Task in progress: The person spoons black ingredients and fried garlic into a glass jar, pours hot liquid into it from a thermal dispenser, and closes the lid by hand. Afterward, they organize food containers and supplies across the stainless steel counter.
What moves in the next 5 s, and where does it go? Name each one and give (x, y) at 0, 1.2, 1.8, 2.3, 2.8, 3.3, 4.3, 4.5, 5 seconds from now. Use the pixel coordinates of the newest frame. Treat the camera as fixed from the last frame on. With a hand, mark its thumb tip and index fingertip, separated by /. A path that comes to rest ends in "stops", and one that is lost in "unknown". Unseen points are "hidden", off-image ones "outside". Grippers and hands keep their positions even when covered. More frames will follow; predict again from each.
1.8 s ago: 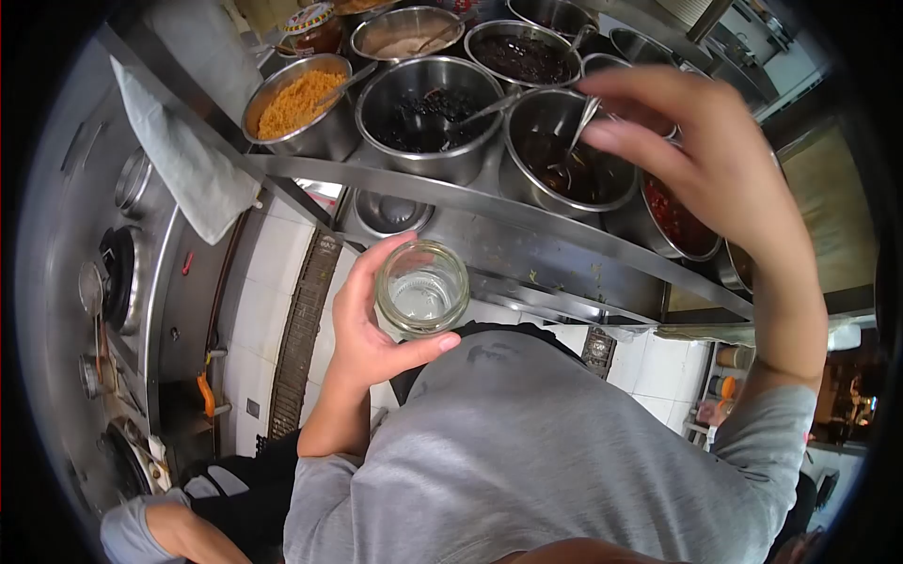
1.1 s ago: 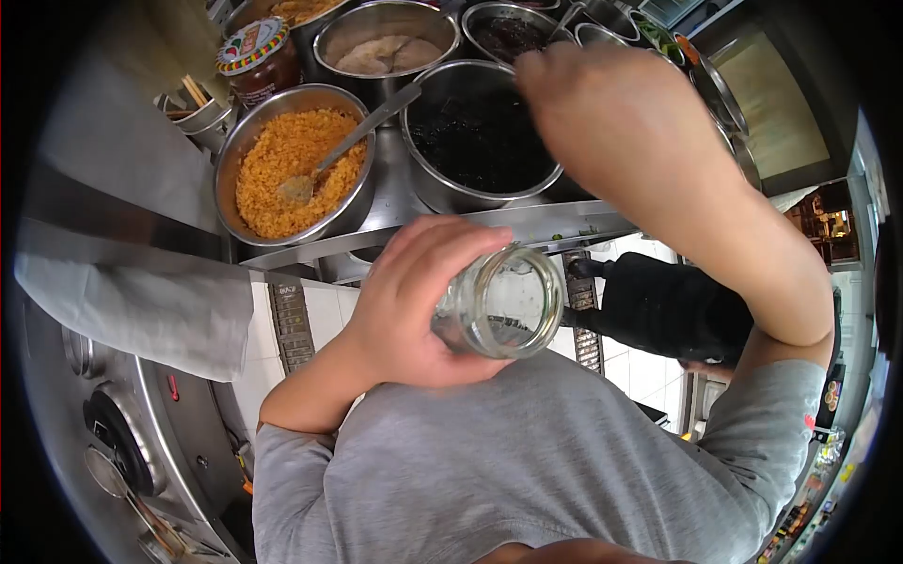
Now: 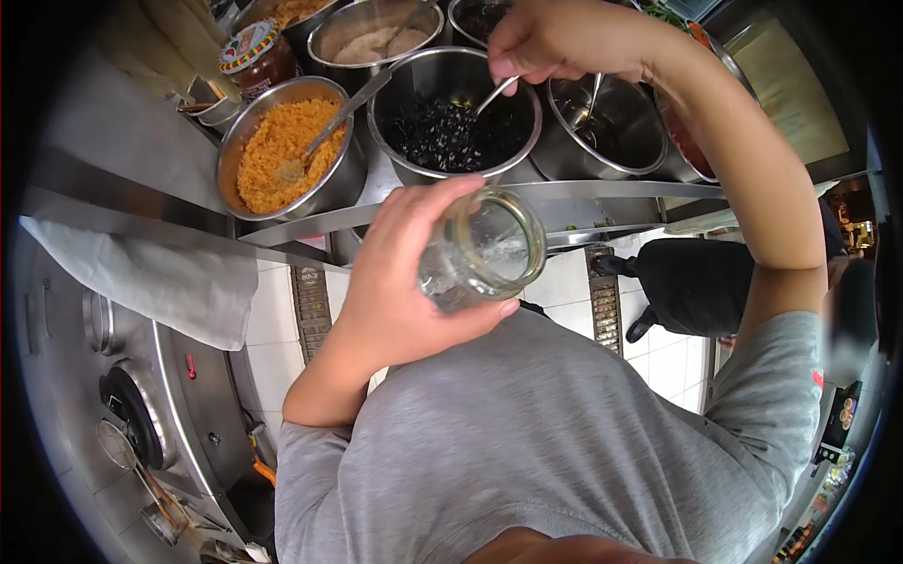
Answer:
clear glass jar: (481, 251) (380, 135) (364, 145) (376, 210) (417, 198) (437, 202) (349, 166) (364, 185) (363, 149)
metal spoon coated with black beans: (488, 100) (446, 73) (429, 93) (516, 30) (509, 70) (502, 104) hidden hidden hidden
left hand: (498, 298)/(474, 179) (470, 186)/(327, 52) (444, 196)/(302, 70) (450, 275)/(302, 135) (471, 253)/(361, 125) (492, 270)/(387, 128) (419, 163)/(348, 73) (420, 145)/(362, 70) (420, 158)/(370, 81)
right hand: (506, 72)/(509, 90) (562, 52)/(540, 17) (576, 76)/(541, 33) outside (509, 102)/(512, 92) (501, 81)/(505, 94) (624, 140)/(618, 103) (660, 233)/(656, 193) (632, 227)/(630, 184)

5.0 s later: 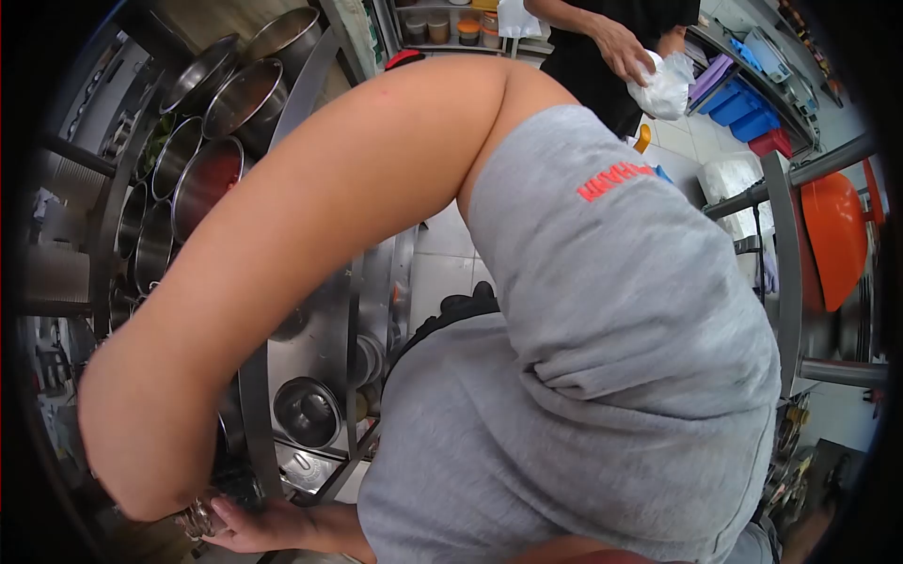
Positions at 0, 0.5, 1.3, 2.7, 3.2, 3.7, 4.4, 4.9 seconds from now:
clear glass jar: (209, 513) (210, 507) (241, 500) (197, 491) (193, 502) (203, 520) (212, 518) (231, 515)
metal spoon coated with black beans: hidden hidden hidden (134, 398) (154, 500) (159, 509) (126, 461) (158, 423)
left hand: (209, 496)/(181, 493) (216, 507)/(185, 502) (239, 510)/(205, 504) (207, 473)/(158, 506) (192, 482)/(158, 520) (213, 492)/(182, 554) (219, 488)/(190, 556) (237, 491)/(211, 549)
right hand: (190, 481)/(177, 458) (138, 440)/(138, 423) (191, 404)/(189, 400) (117, 387)/(129, 381) (137, 489)/(130, 483) (156, 455)/(140, 495) (101, 417)/(102, 411) (190, 410)/(188, 408)

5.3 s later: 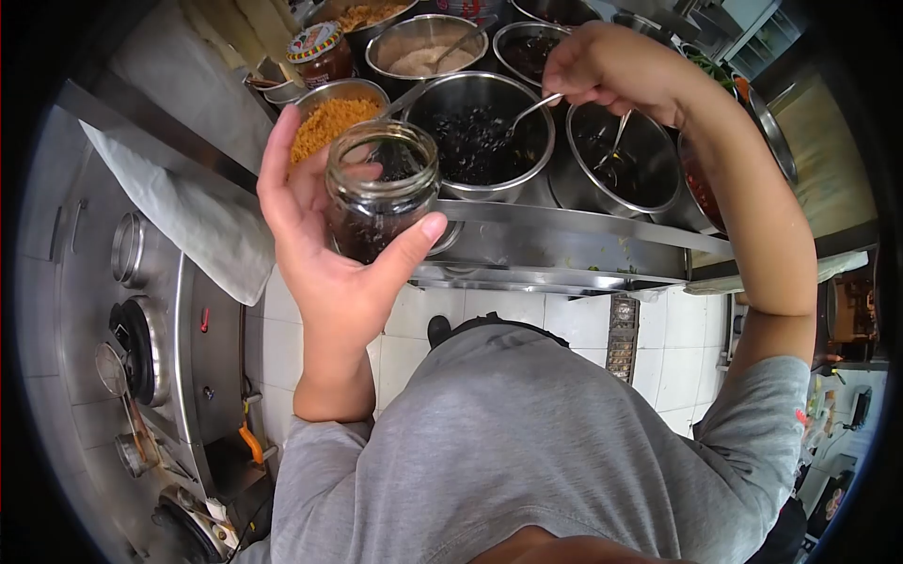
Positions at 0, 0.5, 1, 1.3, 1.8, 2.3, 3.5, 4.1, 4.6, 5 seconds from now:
clear glass jar: (381, 189) (393, 146) (363, 179) (326, 190) (281, 201) (262, 280) (253, 244) (244, 251) stops
metal spoon coated with black beans: (522, 116) (477, 86) (480, 69) (481, 79) (527, 59) hidden hidden (534, 134) stops
metal spoon coated with fried garlic: (394, 104) (394, 104) (394, 104) (394, 104) (394, 104) (394, 104) (387, 102) (283, 99) (377, 113) (384, 84)
left hand: (445, 215)/(295, 116) (472, 177)/(303, 61) (454, 205)/(270, 92) (441, 226)/(273, 97) (395, 241)/(260, 101) (328, 334)/(216, 212) (321, 279)/(239, 183) (316, 282)/(231, 189) (323, 279)/(243, 190) (319, 276)/(238, 187)
right hand: (555, 88)/(553, 97) (539, 92)/(513, 67) (568, 90)/(550, 70) (564, 179)/(525, 126) (586, 70)/(572, 70) (405, 119)/(428, 87) (399, 38)/(390, 58) (237, 40)/(258, 36) (353, 72)/(354, 92) (402, 22)/(382, 43)

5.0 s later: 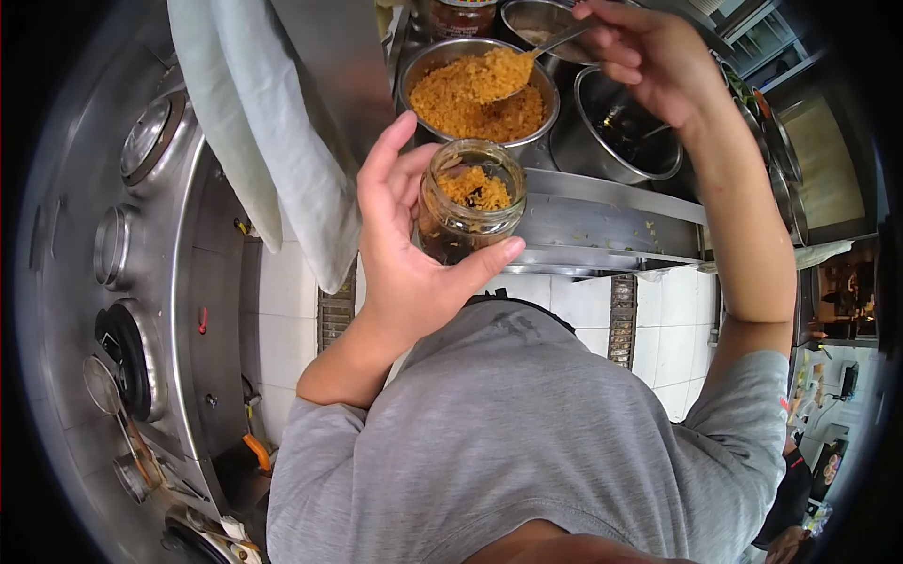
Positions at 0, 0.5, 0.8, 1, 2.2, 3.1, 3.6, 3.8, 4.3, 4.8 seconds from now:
clear glass jar: (470, 200) (489, 203) (651, 299) (718, 318) (809, 333) (812, 338) (812, 369) stops
metal spoon coated with fried garlic: (538, 52) (570, 46) hidden hidden hidden hidden hidden hidden hidden hidden
left hand: (516, 243)/(406, 116) (526, 264)/(405, 123) (624, 361)/(652, 206) (688, 362)/(737, 255) (801, 344)/(815, 321) (805, 342)/(814, 334) (806, 373)/(815, 363) (819, 371)/(824, 363) (818, 384)/(821, 384) (815, 383)/(817, 383)
right hand: (601, 7)/(586, 18) (689, 16)/(663, 15) (747, 210)/(766, 170) (791, 268)/(772, 282) (698, 379)/(696, 383) (760, 373)/(758, 377) (798, 393)/(795, 393) (817, 398)/(817, 397) (819, 394)/(820, 395) (805, 381)/(805, 379)

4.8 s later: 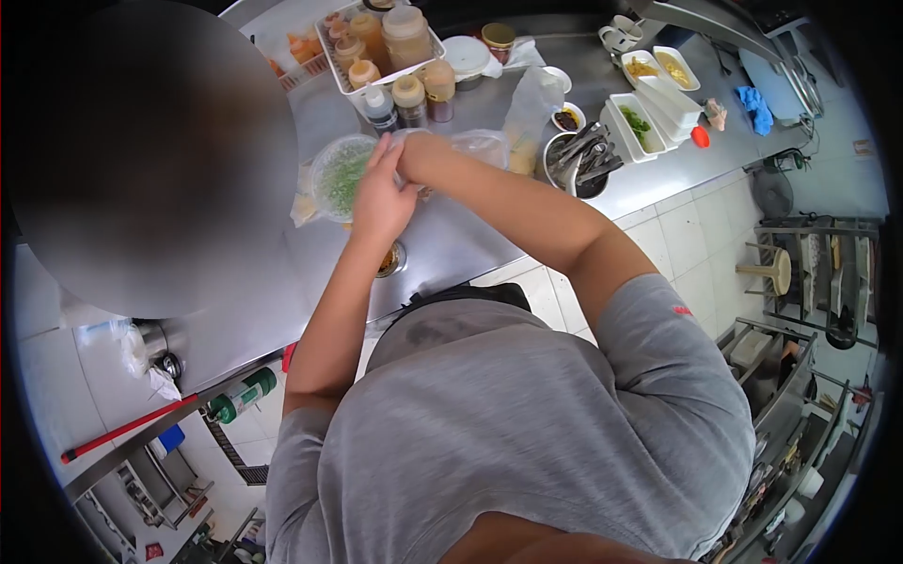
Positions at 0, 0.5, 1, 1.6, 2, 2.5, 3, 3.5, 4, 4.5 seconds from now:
clear glass jar: (391, 259) (391, 259) (391, 249) (417, 209) (430, 209) stops
left hand: (407, 182)/(402, 143) (365, 299)/(351, 267) (417, 262)/(379, 230) (421, 211)/(386, 171) (391, 210)/(395, 194) (395, 220)/(391, 199) (430, 255)/(429, 242) (427, 264)/(431, 253) (414, 258)/(413, 245) (441, 234)/(406, 192)
right hand: (411, 176)/(405, 166) (417, 179)/(412, 167) (410, 156)/(408, 148) (412, 126)/(412, 117) (415, 196)/(409, 182) (426, 212)/(402, 196) (408, 114)/(406, 107) (412, 135)/(411, 134) (426, 128)/(425, 120) (430, 215)/(429, 211)

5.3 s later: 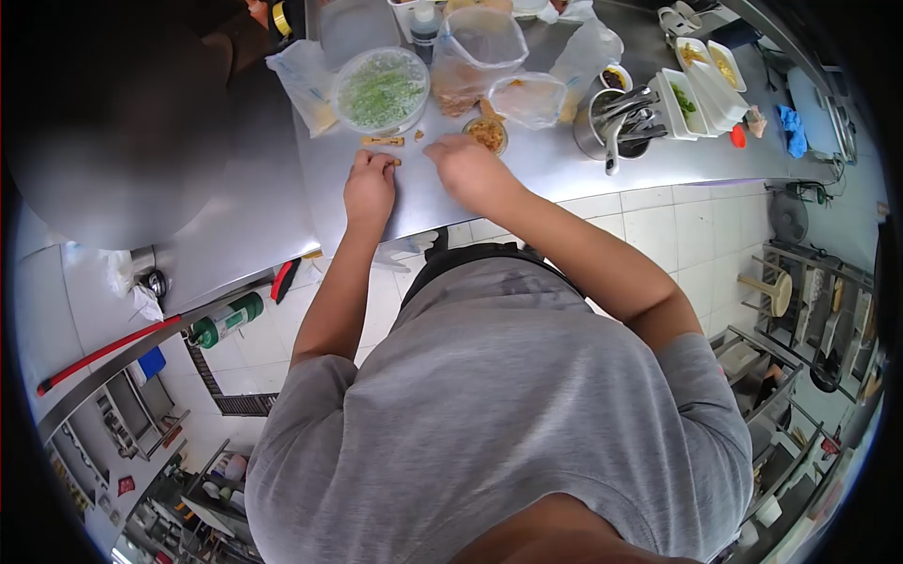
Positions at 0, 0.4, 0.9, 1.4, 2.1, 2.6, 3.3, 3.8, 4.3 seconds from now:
wooden clothespin: (389, 162) (356, 158) (355, 169) (553, 258) (656, 183) (649, 180) hidden hidden hidden
wooden clothespin: (382, 141) (382, 141) (382, 141) (382, 141) (382, 141) (382, 141) (441, 287) (449, 226) (441, 227)
left hand: (390, 170)/(391, 158) (359, 167)/(362, 145) (363, 189)/(362, 178) (548, 274)/(541, 259) (429, 304)/(412, 289) (405, 209)/(400, 196) (446, 286)/(435, 285) (445, 226)/(451, 226) (437, 233)/(436, 221)
right hand: (442, 167)/(435, 156) (422, 178)/(420, 171) (460, 149)/(462, 138) (550, 257)/(548, 262) (652, 183)/(650, 190) (647, 213)/(642, 214) (646, 309)/(646, 311) stops

